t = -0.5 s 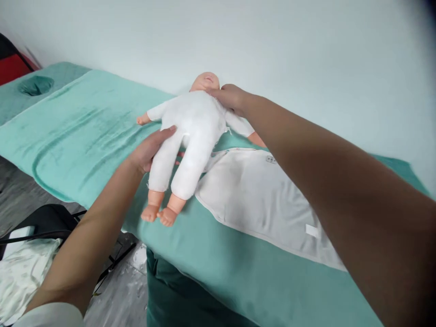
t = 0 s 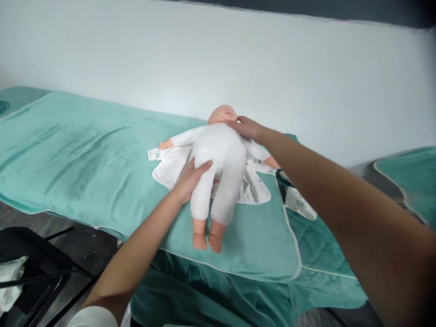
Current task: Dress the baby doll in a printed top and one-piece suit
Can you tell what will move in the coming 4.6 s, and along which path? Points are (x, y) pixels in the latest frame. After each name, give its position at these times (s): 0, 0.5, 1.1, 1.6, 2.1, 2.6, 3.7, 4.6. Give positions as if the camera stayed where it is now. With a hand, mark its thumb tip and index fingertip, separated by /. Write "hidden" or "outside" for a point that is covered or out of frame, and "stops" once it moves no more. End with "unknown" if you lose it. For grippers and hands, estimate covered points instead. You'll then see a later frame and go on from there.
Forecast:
baby doll: (219, 159) (217, 164) (218, 166) (224, 170) (225, 171) (224, 171) (217, 165) (212, 167)
printed baby top: (247, 183) (247, 183) (188, 178) (188, 173) (190, 176) (190, 172) (240, 179) (233, 177)

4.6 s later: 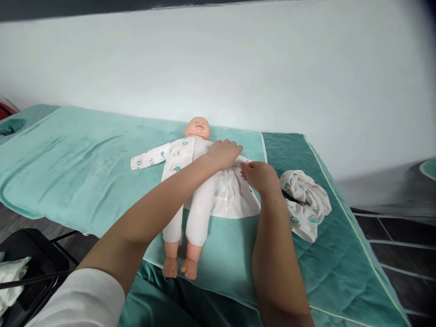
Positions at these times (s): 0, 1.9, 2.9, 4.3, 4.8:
printed baby top: (221, 186) (198, 163) (190, 168) (190, 168) (195, 168)
left hand: (230, 158)/(237, 154) (196, 139)/(201, 140) (163, 201)/(165, 195) (155, 206)/(160, 198) (138, 170)/(137, 157)
right hand: (242, 164)/(242, 175) (219, 165)/(213, 159) (220, 209)/(223, 196) (223, 213)/(215, 202) (222, 207)/(220, 200)

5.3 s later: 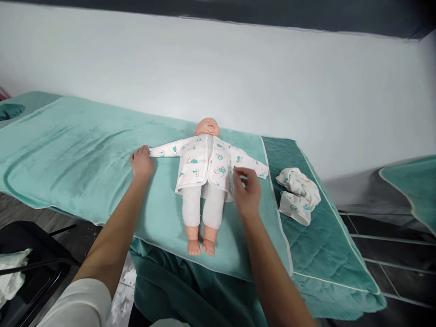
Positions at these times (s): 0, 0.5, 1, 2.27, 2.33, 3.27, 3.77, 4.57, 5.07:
printed baby top: (206, 162) (204, 162) (206, 163) (209, 155) (209, 154) (209, 154) (210, 153) (216, 153) (237, 163)
left hand: (146, 157)/(149, 147) (146, 156)/(150, 148) (148, 159)/(152, 155) unknown
right hand: (235, 173)/(234, 170) (210, 140)/(211, 143) (239, 160)/(236, 169) (241, 152)/(232, 153) (243, 153)/(236, 154) (250, 165)/(262, 157) (212, 177)/(217, 163) (252, 163)/(254, 164) (270, 175)/(274, 171)

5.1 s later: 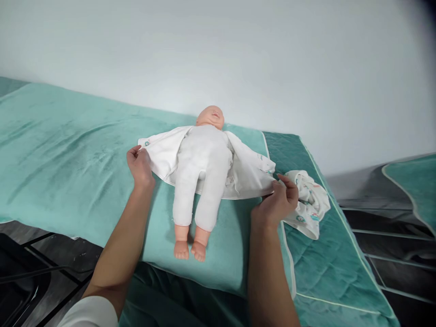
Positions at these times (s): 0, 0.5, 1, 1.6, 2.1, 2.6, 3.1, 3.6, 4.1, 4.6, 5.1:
printed baby top: (235, 165) (236, 162) (168, 148) stops
printed baby pants: (309, 202) (309, 202) (296, 186) (272, 211) hidden hidden hidden hidden outside (170, 309) (169, 309)
left hand: (144, 149)/(140, 148) (161, 153)/(162, 147) (168, 190)/(174, 188) (197, 259)/(205, 245) unknown
right hand: (274, 181)/(278, 176) (252, 178)/(252, 175) (279, 195)/(292, 183) (289, 195)/(284, 180) unknown

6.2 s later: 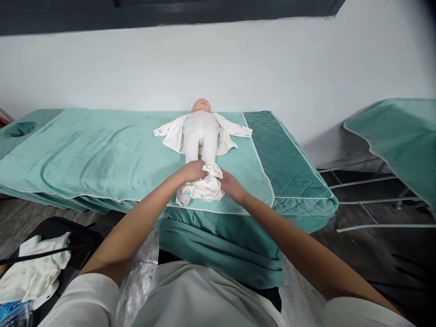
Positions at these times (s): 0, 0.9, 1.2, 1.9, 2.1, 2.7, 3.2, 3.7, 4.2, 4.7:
printed baby pants: (203, 186) (204, 169) (206, 163) (203, 164) (201, 160) (203, 152) (201, 151) (201, 151) (203, 152) (198, 154)
left hand: (207, 173)/(207, 171) (209, 156)/(208, 154) (207, 148)/(208, 146) (207, 150)/(205, 149) (204, 148)/(199, 150) (204, 142)/(202, 139) (198, 139)/(193, 142) (194, 133)/(190, 141) (205, 147)/(200, 145) (197, 140)/(191, 142)

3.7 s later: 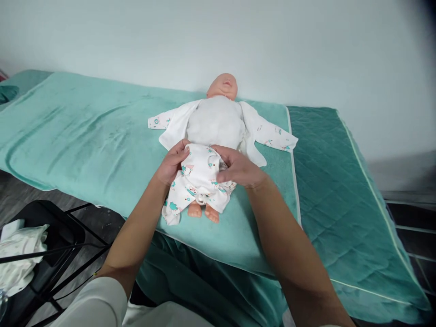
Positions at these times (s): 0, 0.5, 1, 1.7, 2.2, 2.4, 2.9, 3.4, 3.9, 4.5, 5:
printed baby pants: (199, 180) (203, 180) (196, 178) (197, 179) (209, 179) (207, 178) (209, 197) (209, 216) (202, 209) (198, 201) (199, 179)
left hand: (193, 148)/(187, 152) (207, 175)/(203, 162) (197, 156)/(190, 154) (197, 159)/(195, 156) (205, 173)/(207, 161) (204, 165)/(207, 158) (197, 188)/(197, 189) (195, 222)/(195, 224) (184, 215)/(184, 219) (180, 193)/(177, 187) (182, 158)/(183, 156)
right hand: (212, 180)/(203, 163) (211, 143)/(213, 149) (196, 175)/(195, 166) (197, 176)/(200, 167) (207, 153)/(208, 151) (205, 153)/(206, 153) (200, 177)/(199, 174) (202, 188)/(198, 189) (199, 187)/(198, 186) (201, 200)/(197, 188) (203, 176)/(201, 170)

